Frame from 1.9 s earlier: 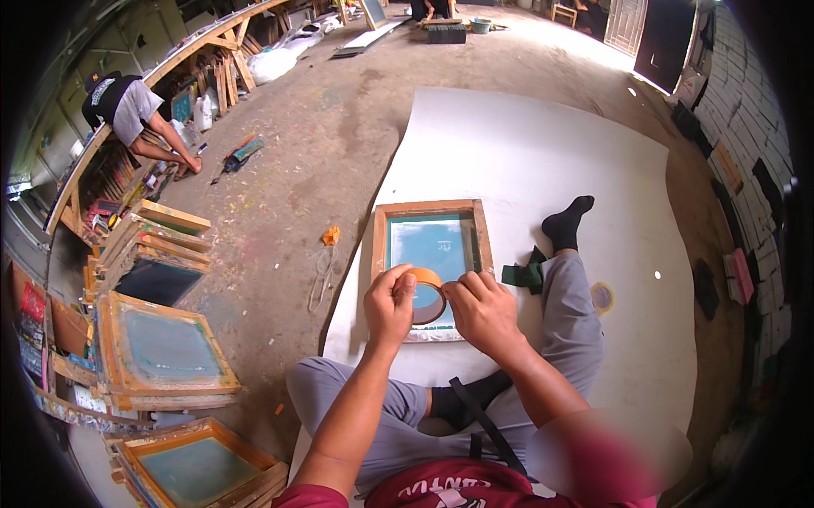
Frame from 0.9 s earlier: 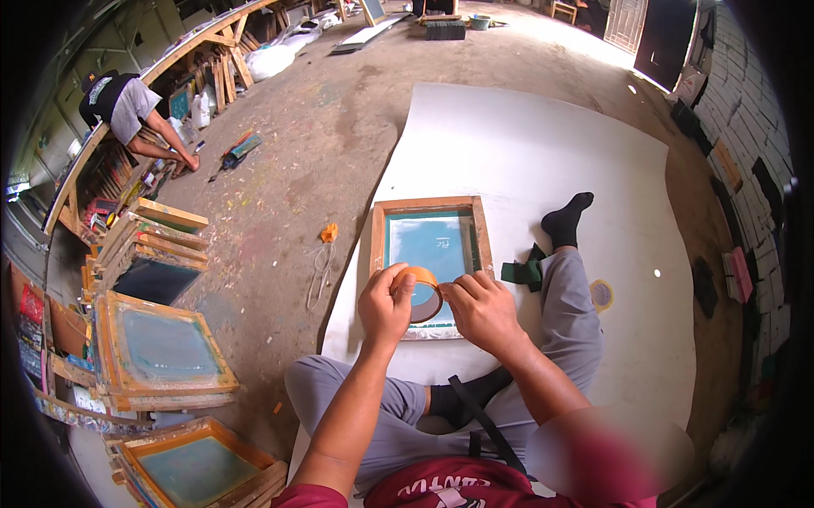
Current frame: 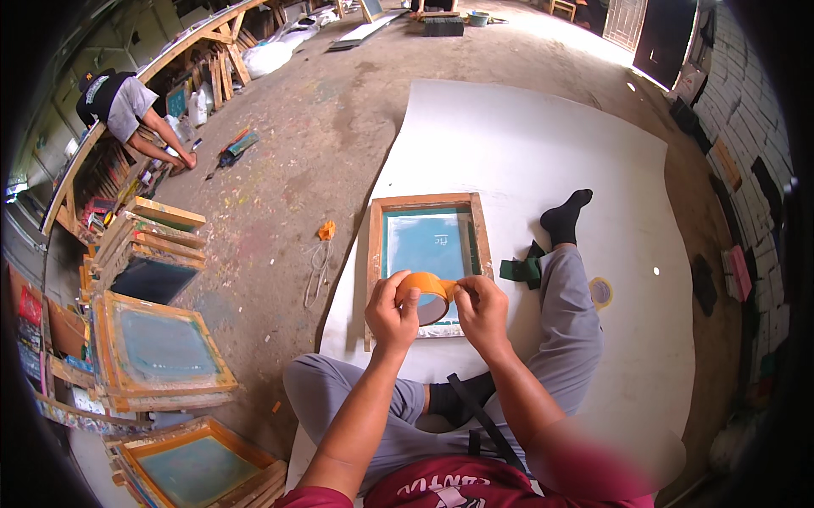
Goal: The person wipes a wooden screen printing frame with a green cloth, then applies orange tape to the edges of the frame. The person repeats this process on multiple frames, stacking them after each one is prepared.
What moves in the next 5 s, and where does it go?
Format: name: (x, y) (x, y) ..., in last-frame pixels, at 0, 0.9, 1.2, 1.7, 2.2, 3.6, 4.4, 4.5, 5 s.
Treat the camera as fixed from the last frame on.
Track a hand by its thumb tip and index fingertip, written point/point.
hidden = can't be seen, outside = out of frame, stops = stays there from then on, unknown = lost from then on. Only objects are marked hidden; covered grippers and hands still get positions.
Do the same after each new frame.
orange tape roll: (425, 296) (420, 298) (425, 297) (421, 296) (424, 299) (414, 319) (419, 313) stops
left hand: (419, 286)/(407, 273) (416, 285)/(404, 275) (421, 285)/(409, 272) (415, 283)/(404, 273) (419, 287)/(409, 274) (383, 312)/(396, 291) (410, 315)/(405, 292) (414, 317)/(408, 293) (422, 319)/(415, 297)
right hand: (456, 289)/(459, 283) (449, 299)/(454, 290) (448, 297)/(451, 293) (451, 296)/(455, 287) (448, 296)/(453, 294) (452, 311)/(452, 305) (445, 321)/(452, 318) stops

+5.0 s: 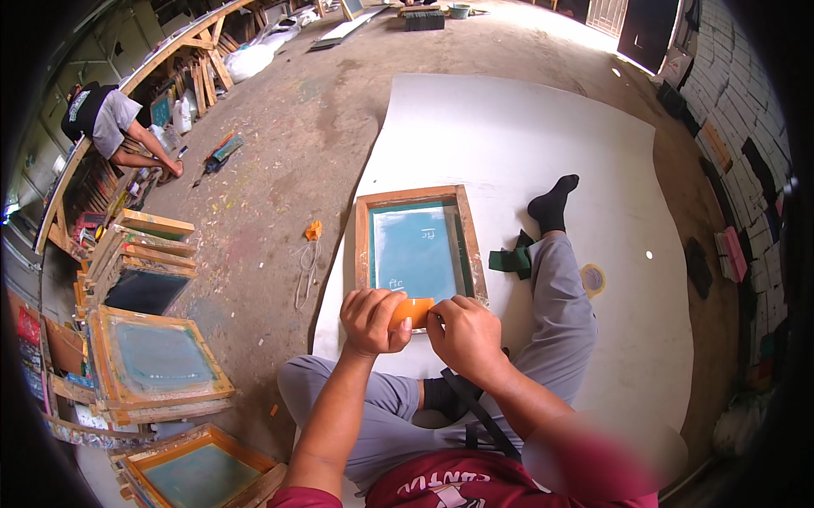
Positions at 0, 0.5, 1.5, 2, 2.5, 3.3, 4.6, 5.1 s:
orange tape roll: (410, 312) (409, 311) (409, 305) (411, 305) (410, 303) (412, 310) (437, 300) (440, 303)
left hand: (408, 315)/(401, 294) (407, 313)/(399, 292) (408, 307)/(399, 286) (406, 305)/(398, 288) (407, 302)/(398, 285) (392, 310)/(392, 298) (447, 315)/(435, 293) (441, 297)/(430, 282)
right hand: (435, 314)/(440, 315) (436, 312)/(438, 311) (435, 311)/(438, 311) (440, 307)/(442, 307) (436, 301)/(441, 305) (459, 290)/(457, 300) (441, 297)/(447, 299) (428, 289)/(433, 291)

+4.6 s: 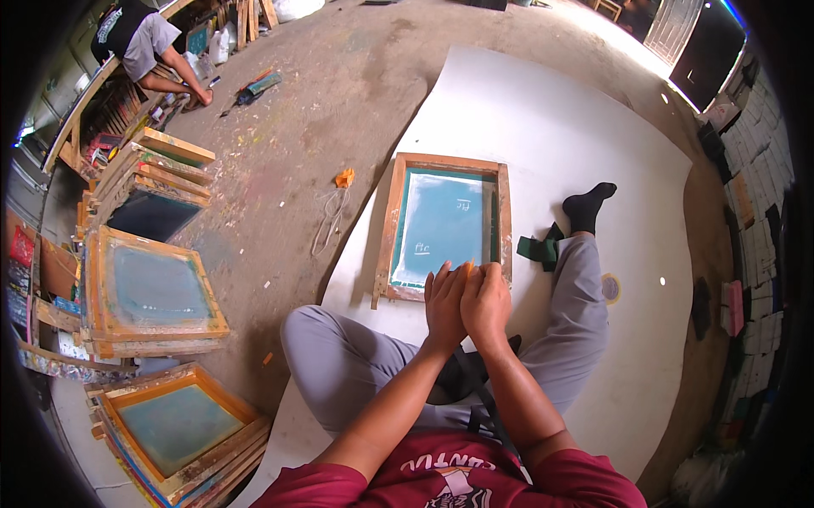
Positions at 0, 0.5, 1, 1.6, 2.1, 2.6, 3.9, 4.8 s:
orange tape roll: (468, 273) (472, 277) (476, 281) (483, 278) (475, 265) (502, 278) (531, 301) (521, 302)
left hand: (473, 290)/(465, 265) (470, 271)/(462, 253) (470, 266)/(475, 257) (432, 256)/(437, 254) (423, 258)/(421, 263) (401, 265)/(400, 272) (393, 296)/(386, 299) (389, 294)/(383, 297)
right hand: (475, 271)/(479, 274) (464, 260)/(468, 262) (494, 283)/(503, 267) (480, 285)/(490, 267) (468, 287)/(479, 254) (493, 300)/(496, 270) (524, 312)/(527, 300) (512, 313)/(518, 304)

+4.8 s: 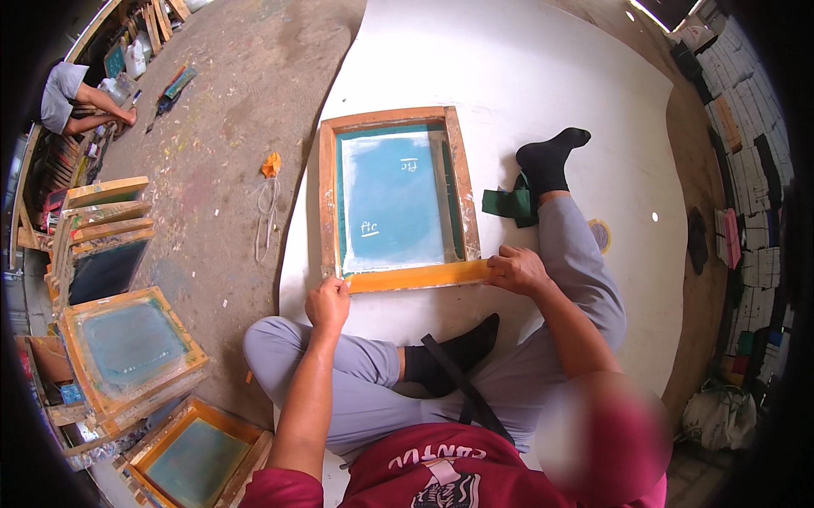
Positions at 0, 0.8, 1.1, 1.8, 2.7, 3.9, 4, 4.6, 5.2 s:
orange tape roll: (496, 269) (504, 264) (506, 266) (506, 266) (506, 266) (506, 266) (506, 266) (502, 266) (515, 178)
blue utility knife: hidden hidden hidden (496, 200) (484, 276) (477, 272) (476, 274) (504, 256) (521, 178)
right hand: (488, 281)/(493, 269) (471, 273)/(475, 244) (516, 211)/(509, 199) (505, 207)/(507, 204) (485, 284)/(490, 263) (477, 285)/(481, 269) (479, 289)/(481, 275) (497, 263)/(508, 253) (514, 186)/(522, 181)

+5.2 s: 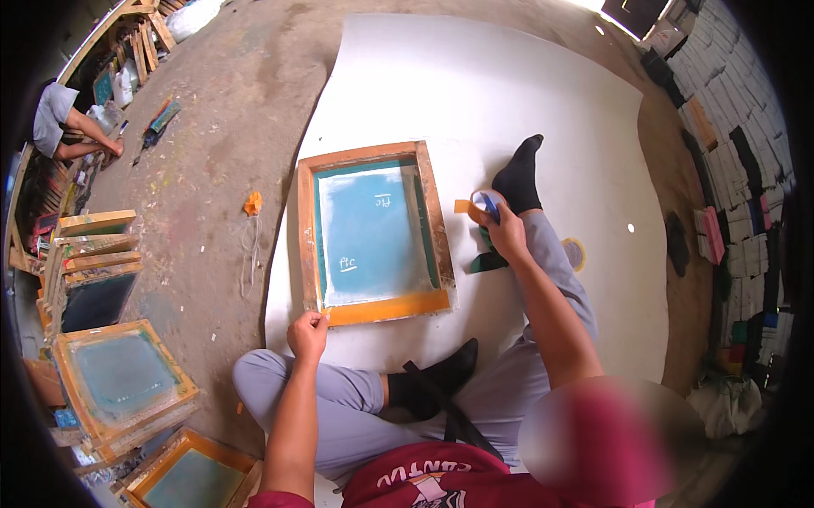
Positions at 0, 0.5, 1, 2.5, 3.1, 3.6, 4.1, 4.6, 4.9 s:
strip of orange tape: (385, 309) (385, 310) (367, 302) (381, 297) (380, 294) (383, 301) stops
blue utility knife: (491, 207) (480, 226) stops
left hand: (327, 314)/(321, 319) (324, 316)/(320, 320) (315, 310)/(312, 315) (324, 307)/(312, 298) (321, 304)/(320, 303) (323, 316)/(325, 315) stops
right hand: (485, 214)/(493, 209) (453, 244)/(460, 225) (424, 292)/(425, 284) (446, 288)/(449, 282) (445, 288)/(442, 285) (449, 294)/(442, 296) (443, 299)/(445, 304) stops

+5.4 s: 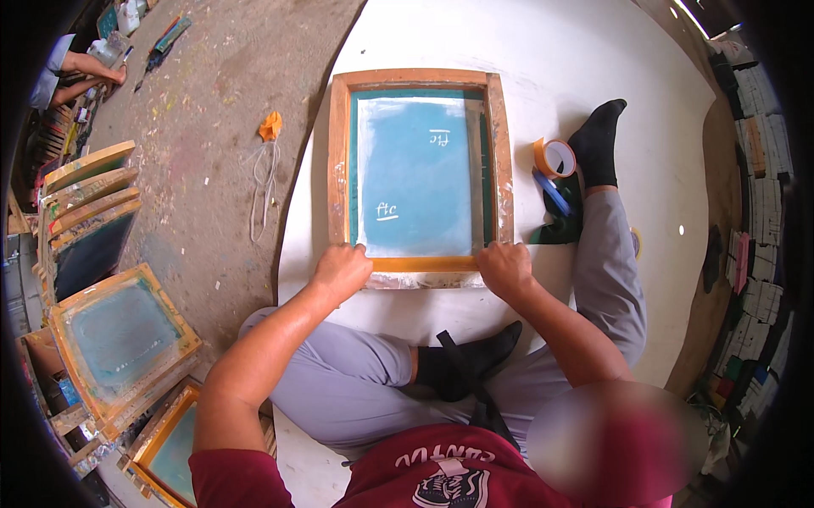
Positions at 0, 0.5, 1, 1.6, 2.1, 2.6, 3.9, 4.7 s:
strip of orange tape: (425, 264) (425, 264) (424, 264) (423, 263) (427, 262) (428, 262) (403, 263) (403, 263)
green cloth: (561, 217) (561, 217) (561, 217) (561, 217) (561, 217) (561, 217) (547, 244) (423, 253)
left hand: (351, 270)/(350, 270) (352, 270)/(350, 269) (353, 270)/(352, 268) (351, 265)/(352, 266) (352, 267)/(352, 262) (408, 299)/(409, 265) (345, 257)/(328, 233) (350, 250)/(332, 235)
right hand: (489, 263)/(492, 268) (489, 262)/(490, 269) (488, 263)/(489, 268) (487, 260)/(485, 263) (498, 254)/(498, 248) (455, 293)/(455, 261) (563, 238)/(566, 230) (417, 275)/(425, 271)

